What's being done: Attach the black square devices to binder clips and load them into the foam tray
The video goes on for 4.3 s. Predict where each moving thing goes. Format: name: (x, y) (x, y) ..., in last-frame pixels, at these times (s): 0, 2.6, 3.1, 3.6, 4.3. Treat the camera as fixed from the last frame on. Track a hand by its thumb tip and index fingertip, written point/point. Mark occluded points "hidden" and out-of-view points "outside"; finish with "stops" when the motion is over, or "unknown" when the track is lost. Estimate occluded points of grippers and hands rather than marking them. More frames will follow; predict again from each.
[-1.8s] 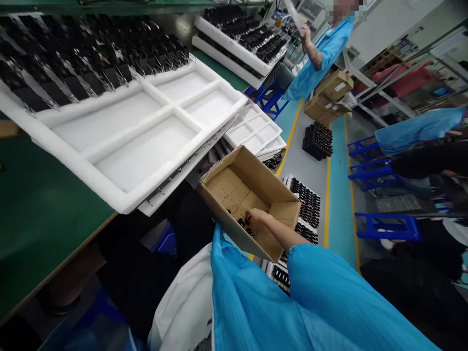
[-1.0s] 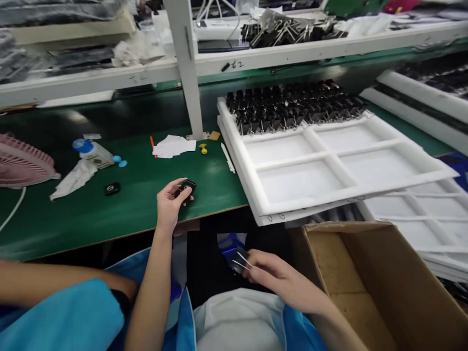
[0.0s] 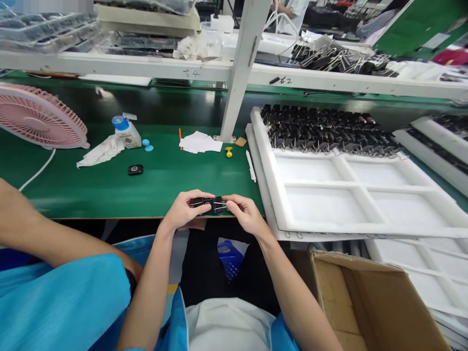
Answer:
black square device: (208, 205) (418, 168) stops
black square device: (135, 170) (193, 166) (215, 185) (206, 188) (200, 190)
black binder clip: (198, 204) (410, 161) stops
black binder clip: (219, 205) (426, 175) stops
black binder clip: hidden hidden hidden (266, 270) (214, 190)
left hand: (212, 205)/(215, 198) (203, 167)/(198, 161) (223, 186)/(218, 182) (211, 189)/(206, 184) (200, 187)/(200, 181)

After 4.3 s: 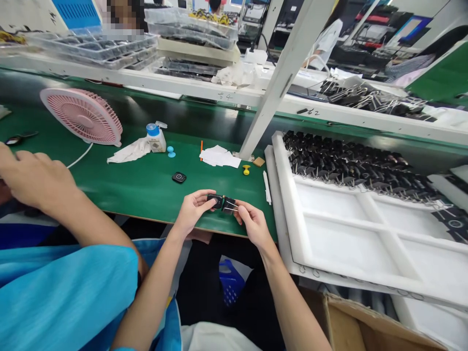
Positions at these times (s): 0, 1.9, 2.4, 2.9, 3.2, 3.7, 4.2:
black square device: (215, 202) hidden (207, 197) (217, 202) (218, 203) (219, 217) (222, 221)
black binder clip: (229, 205) hidden (203, 205) (209, 207) (208, 205) (208, 214) (211, 217)
black binder clip: hidden outside outside (299, 334) (236, 221) (231, 219) (232, 221)
right hand: (239, 205)/(230, 202) outside/(322, 350) outside (296, 334)/outside (243, 219)/(239, 221) (241, 216)/(232, 214) (229, 222)/(226, 213)

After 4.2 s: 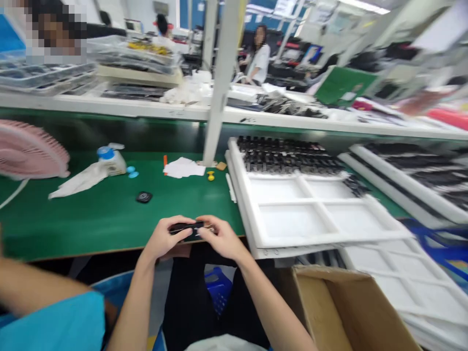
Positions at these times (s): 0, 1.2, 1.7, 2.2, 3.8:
black square device: (190, 230) (350, 184) stops
black square device: (144, 197) (144, 197) (142, 197) (150, 198) (190, 209)
black binder clip: (180, 229) (342, 177) (346, 178) stops
black binder clip: (200, 228) (358, 191) stops
left hand: (192, 230)/(195, 224) (174, 202)/(175, 200) (147, 196)/(135, 191) (151, 198)/(148, 193) (192, 209)/(190, 202)
right hand: (198, 230)/(195, 222) (352, 186)/(361, 185) unknown

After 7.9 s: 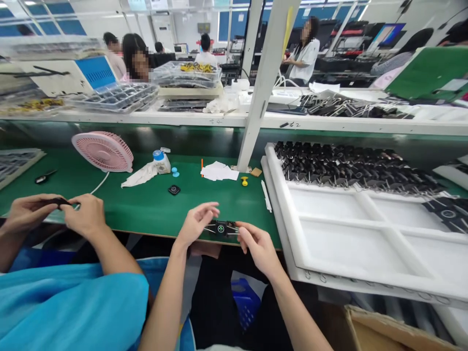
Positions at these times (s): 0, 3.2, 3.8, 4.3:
black square device: (222, 229) (428, 212) stops
black square device: (174, 190) (220, 208) (215, 206) (220, 210)
black binder clip: (212, 228) (417, 205) stops
black binder clip: (231, 230) (439, 222) stops
black binder clip: hidden outside (238, 216) (235, 213)
left hand: (216, 211)/(216, 207) (227, 207)/(223, 199) (221, 204)/(219, 196) (227, 208)/(225, 201)
right hand: (241, 227)/(233, 226) (333, 332)/(342, 313) (247, 212)/(240, 218) (243, 215)/(237, 211)

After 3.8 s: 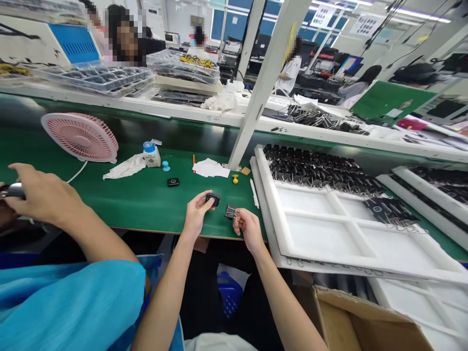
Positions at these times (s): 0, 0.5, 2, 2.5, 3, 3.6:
black square device: (213, 200) (218, 205) (217, 203) (216, 203) (219, 202) (210, 211)
black binder clip: (230, 212) (227, 209) (214, 214) (213, 214) (212, 210) (200, 213)
black binder clip: hidden hidden hidden hidden (333, 297) (226, 215)
left hand: (216, 199)/(213, 192) (222, 203)/(218, 197) (220, 202)/(216, 198) (221, 201)/(217, 199) (223, 202)/(217, 197) (213, 211)/(214, 205)
right hand: (240, 207)/(232, 213) (236, 211)/(228, 207) outside unknown

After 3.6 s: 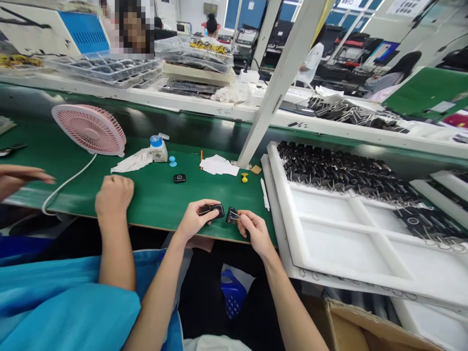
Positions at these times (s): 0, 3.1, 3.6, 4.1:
black square device: (216, 211) (399, 214) stops
black square device: (179, 177) (217, 205) stops
black binder clip: (205, 212) (390, 207) stops
black binder clip: (233, 215) (406, 222) stops

